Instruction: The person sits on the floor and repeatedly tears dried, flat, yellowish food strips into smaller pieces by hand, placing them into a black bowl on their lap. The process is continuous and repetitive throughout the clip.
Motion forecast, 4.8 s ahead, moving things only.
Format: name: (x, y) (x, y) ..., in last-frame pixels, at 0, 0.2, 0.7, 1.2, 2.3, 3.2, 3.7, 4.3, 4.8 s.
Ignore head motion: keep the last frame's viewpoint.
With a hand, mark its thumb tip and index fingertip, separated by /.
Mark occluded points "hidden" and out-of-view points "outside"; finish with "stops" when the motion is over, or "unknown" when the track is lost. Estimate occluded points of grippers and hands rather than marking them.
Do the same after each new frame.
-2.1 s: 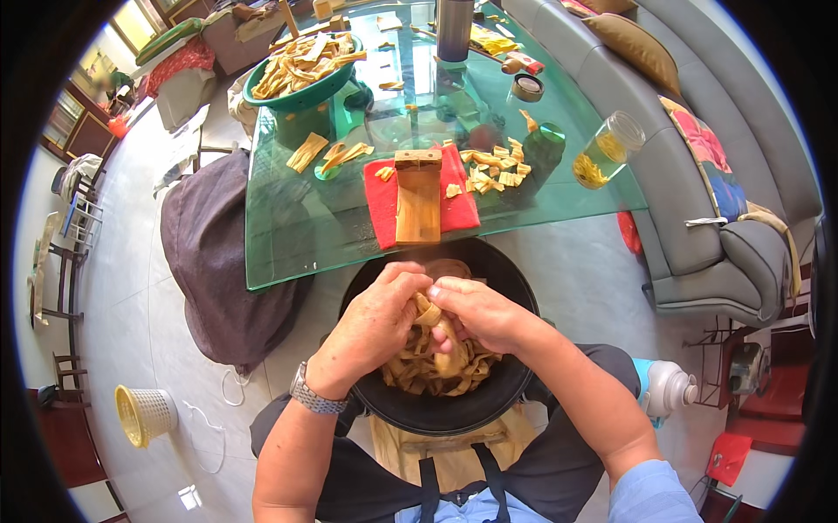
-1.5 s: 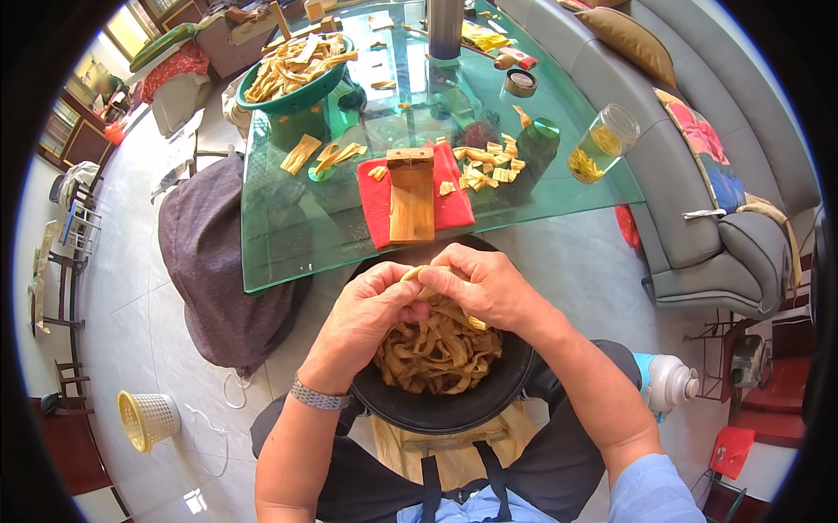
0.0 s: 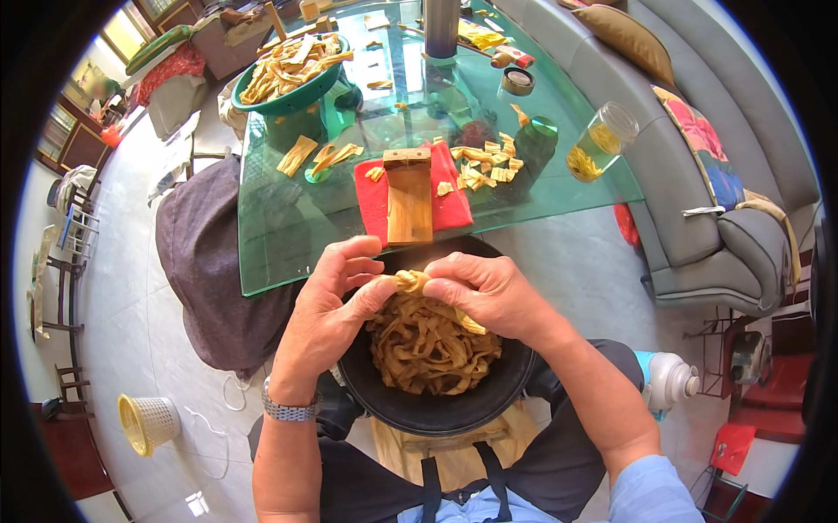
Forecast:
long yellowish dried food strip: (414, 282) (423, 311) (426, 289) (416, 194) (433, 236) (471, 239) (443, 271) (467, 265) (478, 297)
left hand: (382, 266)/(387, 256) (425, 285)/(435, 282) (404, 287)/(417, 283) (391, 201)/(390, 186) (384, 219)/(406, 226) (370, 229)/(396, 234) (430, 263)/(452, 269) (431, 246)/(464, 260) (422, 236)/(454, 233)
right hand: (431, 288)/(427, 281) (423, 302)/(421, 288) (444, 296)/(448, 286) (447, 198)/(442, 183) (411, 246)/(404, 252) (445, 241)/(440, 263) (418, 287)/(406, 239) (450, 263)/(434, 215) (435, 284)/(431, 234)

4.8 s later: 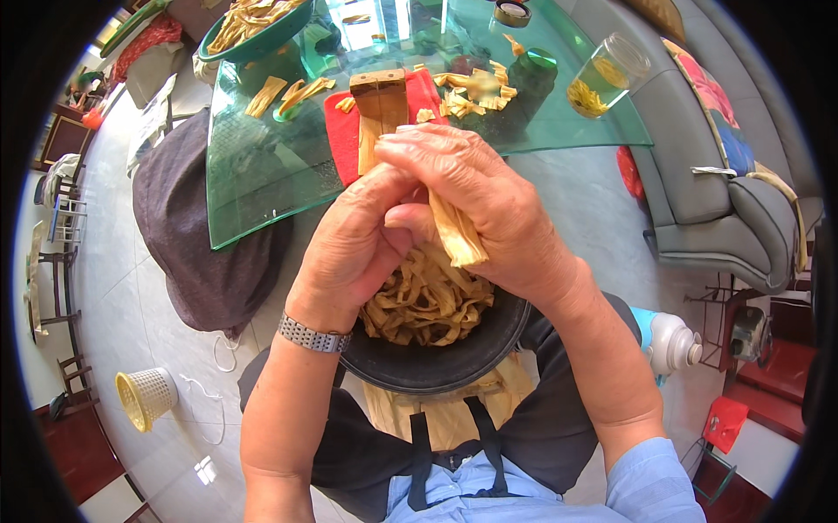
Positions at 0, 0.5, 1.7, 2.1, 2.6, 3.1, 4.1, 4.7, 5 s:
long yellowish dried food strip: (456, 233) (511, 124) (425, 212) (444, 211) (422, 266) (467, 353) (427, 228) (387, 307) (396, 281)
short yellowish dried food strip: hidden hidden (386, 239) (403, 237) (398, 293) (393, 366) (395, 205) (382, 238) (382, 227)
left hand: (387, 163)/(427, 159) (413, 281)/(392, 286) (396, 257)/(398, 224) (402, 254)/(405, 227) (419, 295)/(418, 279) (419, 384)/(418, 381) (385, 211)/(420, 199) (375, 211)/(393, 236) (375, 206)/(398, 225)
right hand: (400, 218)/(390, 156) (471, 138)/(449, 150) (421, 245)/(433, 243) (429, 243)/(441, 242) (408, 281)/(429, 280) (423, 384)/(455, 379) (395, 266)/(384, 222) (400, 302)/(410, 286) (389, 298)/(400, 278)

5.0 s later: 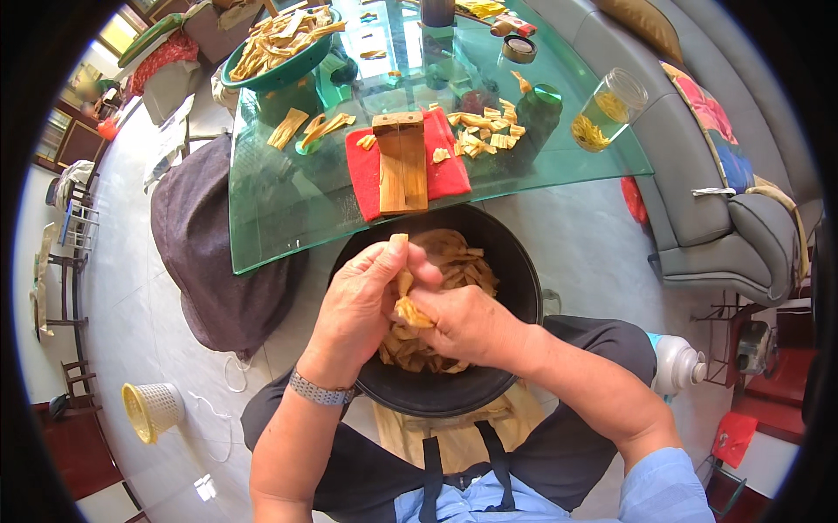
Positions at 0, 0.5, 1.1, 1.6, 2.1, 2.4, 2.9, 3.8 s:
long yellowish dried food strip: (412, 311) (427, 269) (418, 289) (428, 225) (419, 231) (411, 229) (431, 243) (426, 219)
left hand: (395, 243)/(416, 260) (394, 245)/(414, 242) (402, 196)/(442, 188) (441, 243)/(459, 260) (434, 261)/(428, 282) (422, 277)/(422, 271) (421, 252)/(422, 247) (410, 223)/(429, 218)
right hand: (405, 327)/(416, 308) (429, 279)/(415, 256) (425, 280)/(406, 263) (416, 272)/(414, 249) (416, 230)/(424, 226) (415, 236)/(429, 246) (434, 227)/(443, 236) (426, 215)/(429, 211)

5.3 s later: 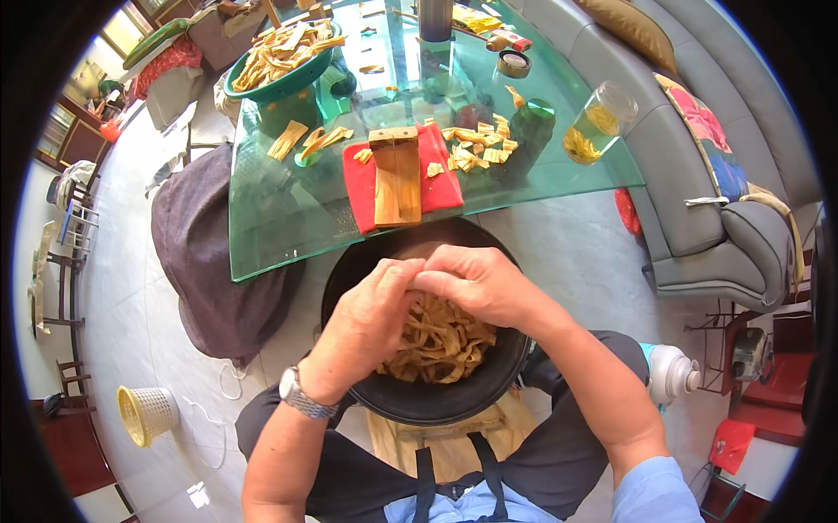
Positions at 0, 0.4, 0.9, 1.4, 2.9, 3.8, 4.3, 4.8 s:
long yellowish dried food strip: (416, 293) (415, 313) (412, 341) (402, 179) (418, 269) (404, 265) (423, 295) (404, 258)
left hand: (416, 301)/(422, 264) (440, 355)/(429, 347) (399, 349)/(380, 348) (374, 183)/(377, 178) (409, 293)/(413, 288) (394, 272)/(410, 232) (408, 259)/(415, 235) (371, 249)/(364, 228)
right hand: (419, 279)/(419, 278) (429, 348)/(442, 342) (431, 357)/(466, 351) (435, 185)/(434, 170) (423, 256)/(437, 258) (414, 253)/(412, 262) (414, 251)/(406, 286) (427, 266)/(431, 279)

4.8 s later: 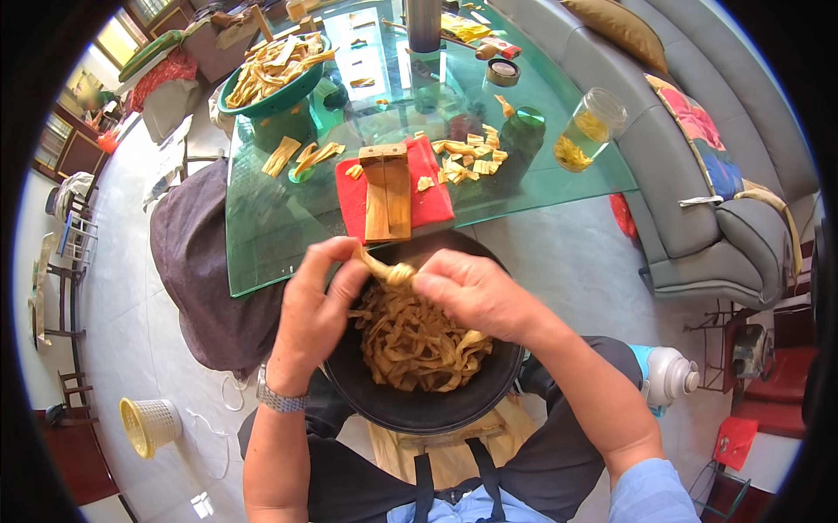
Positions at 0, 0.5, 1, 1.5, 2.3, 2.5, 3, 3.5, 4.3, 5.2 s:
long yellowish dried food strip: (394, 273) (397, 309) (400, 343) (461, 361) (397, 341) (397, 310) (417, 328) (416, 330) (407, 295) (374, 298)
left hand: (361, 266)/(354, 245) (410, 346)/(398, 335) (396, 360)/(387, 365) (473, 373)/(483, 385) (401, 297)/(421, 286) (436, 323)/(457, 325) (411, 340)/(413, 340) (398, 325)/(405, 315) (404, 308)/(407, 296) (366, 306)/(351, 273)
right hand: (416, 281)/(421, 293) (404, 338)/(410, 333) (429, 340)/(440, 352) (430, 293)/(448, 296) (405, 368)/(389, 357) (405, 336)/(398, 319) (418, 305)/(430, 325) (410, 305)/(420, 331) (414, 277)/(413, 296) (400, 307)/(413, 310)

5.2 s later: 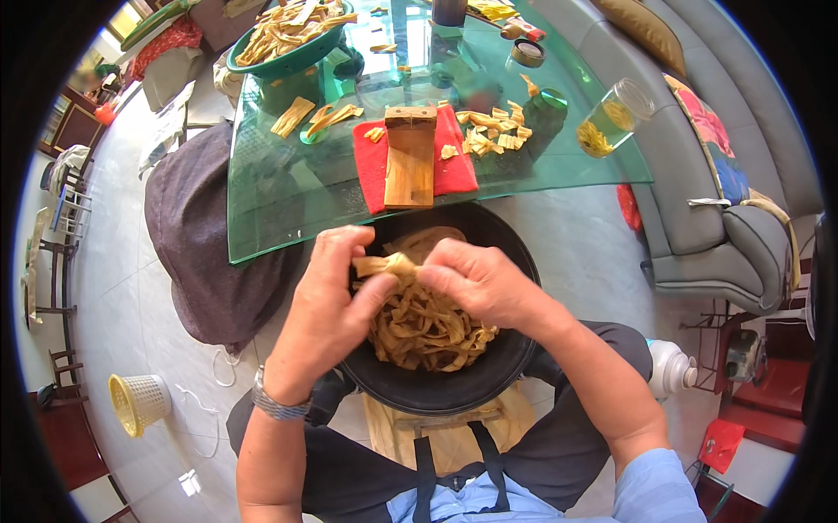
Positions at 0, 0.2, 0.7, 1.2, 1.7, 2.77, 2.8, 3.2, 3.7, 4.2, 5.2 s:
long yellowish dried food strip: (394, 267) (401, 288) (417, 341) (439, 206) (418, 255) (444, 270) (448, 272) (464, 327) (437, 313) (437, 327) (442, 355)
left hand: (386, 275)/(372, 238) (410, 306)/(411, 295) (413, 355)/(384, 366) (361, 246)/(366, 237) (419, 261)/(433, 251) (424, 304)/(436, 274) (425, 309)/(444, 275) (446, 350)/(450, 334) (446, 333)/(439, 287) (444, 342)/(422, 351) (440, 372)/(425, 373)
right hand: (423, 277)/(433, 281) (414, 301)/(423, 297) (435, 348)/(445, 343) (509, 214)/(461, 228) (437, 287)/(429, 231) (441, 273)/(449, 267) (443, 271)/(450, 268) (467, 334)/(464, 337) (453, 308)/(447, 306) (454, 327)/(458, 323) (464, 358)/(480, 350)

